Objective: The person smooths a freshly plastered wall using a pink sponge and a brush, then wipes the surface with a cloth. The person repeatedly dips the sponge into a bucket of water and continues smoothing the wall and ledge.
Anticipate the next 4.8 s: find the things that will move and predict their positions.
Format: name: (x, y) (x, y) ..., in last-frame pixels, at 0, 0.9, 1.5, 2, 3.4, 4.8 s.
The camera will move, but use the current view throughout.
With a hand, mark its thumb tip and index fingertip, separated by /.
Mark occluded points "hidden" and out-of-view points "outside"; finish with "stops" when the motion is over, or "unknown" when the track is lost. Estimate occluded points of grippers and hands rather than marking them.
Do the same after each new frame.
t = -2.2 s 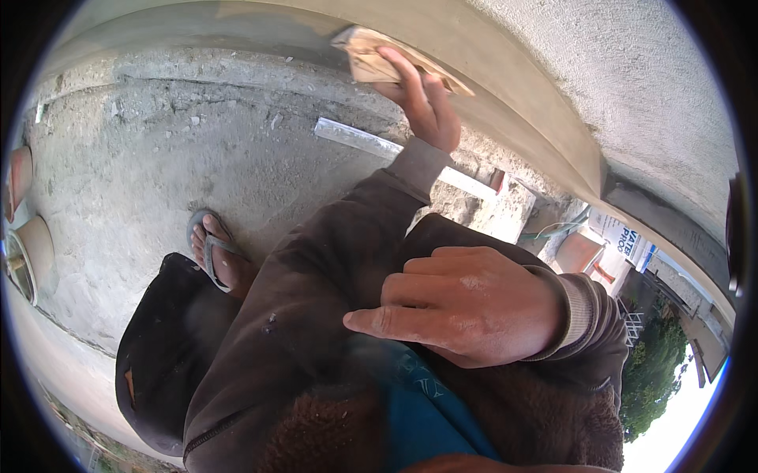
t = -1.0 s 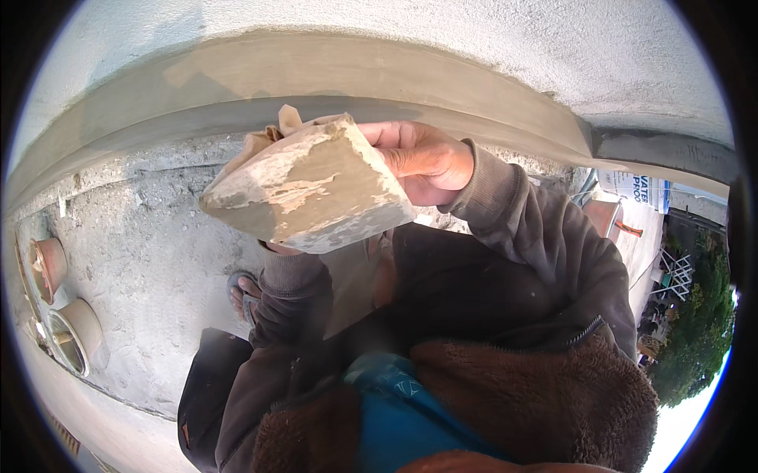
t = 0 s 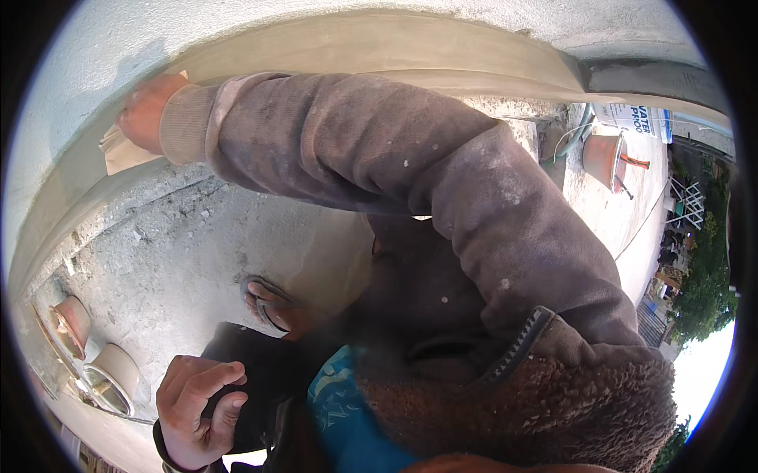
paper-wrapped plastering float: (128, 141) (142, 128) (315, 54) (326, 58) (577, 81) (581, 119)
left hand: (244, 389)/(231, 364) (243, 342)/(241, 314) (241, 336)/(241, 309) (252, 335)/(252, 304) (238, 313)/(237, 280) (239, 299)/(240, 277)
right hand: (167, 116)/(165, 106) (182, 107)/(166, 98) (328, 51)/(312, 31) (347, 54)/(331, 37) (577, 83)/(571, 64) (573, 116)/(576, 105)

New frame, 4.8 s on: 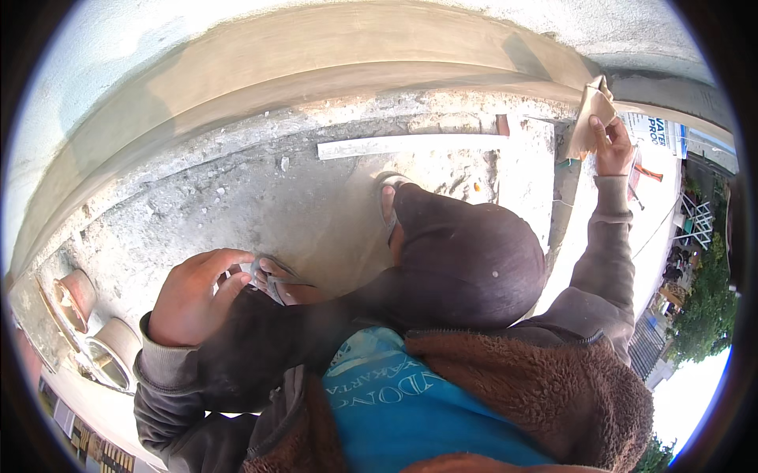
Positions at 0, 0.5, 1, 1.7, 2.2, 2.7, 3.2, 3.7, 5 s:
paper-wrapped plastering float: (591, 117) (290, 92) (243, 107) (571, 89) (592, 104) (588, 130) (532, 68) (553, 63) (587, 138)
left hand: (245, 281)/(247, 259) (223, 278)/(223, 256) (209, 288)/(206, 267) (165, 283)/(168, 268) (164, 232)/(166, 222) (162, 220)/(165, 212) (179, 203)/(180, 197) (175, 202)/(177, 196) (180, 199)/(182, 191)
right hand: (583, 113)/(587, 103) (321, 93)/(324, 85) (273, 98)/(270, 96) (563, 85)/(557, 89) (582, 95)/(572, 93) (595, 123)/(589, 118) (543, 69)/(547, 69) (566, 77)/(567, 73) (586, 130)/(601, 136)

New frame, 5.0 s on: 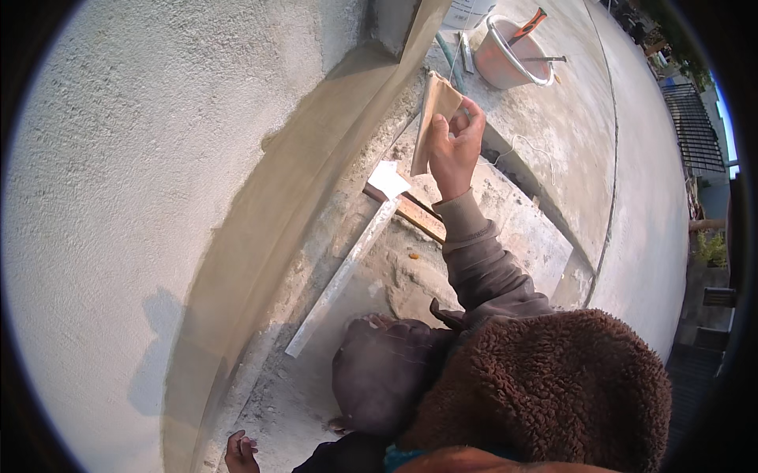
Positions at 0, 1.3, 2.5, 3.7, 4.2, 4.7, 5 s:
paper-wrapped plastering float: (436, 119) (409, 170) outside (196, 446) (192, 433) (197, 430) (198, 433)
left hand: (246, 440)/(244, 431) (236, 430)/(231, 428) (175, 472)/(155, 457) (195, 436)/(191, 445) (195, 425)/(185, 438) (198, 424)/(194, 438) (195, 420)/(187, 438)
right hand: (426, 117)/(445, 95) (402, 160)/(404, 148) outside outside outside outside outside

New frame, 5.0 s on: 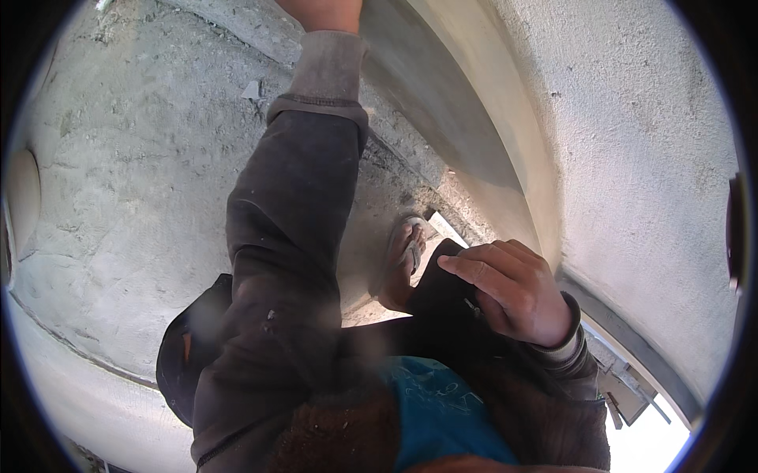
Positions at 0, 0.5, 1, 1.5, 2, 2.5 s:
paper-wrapped plastering float: (432, 78) (445, 93) outside outside (309, 6) (414, 97)
left hand: (431, 72)/(412, 23) (433, 74)/(423, 38) outside outside (334, 19)/outside (435, 115)/(402, 81)
right hand: (479, 285)/(448, 260) (470, 296)/(438, 274) (487, 295)/(451, 271) (488, 289)/(449, 264) (467, 274)/(418, 250) (456, 294)/(418, 265)

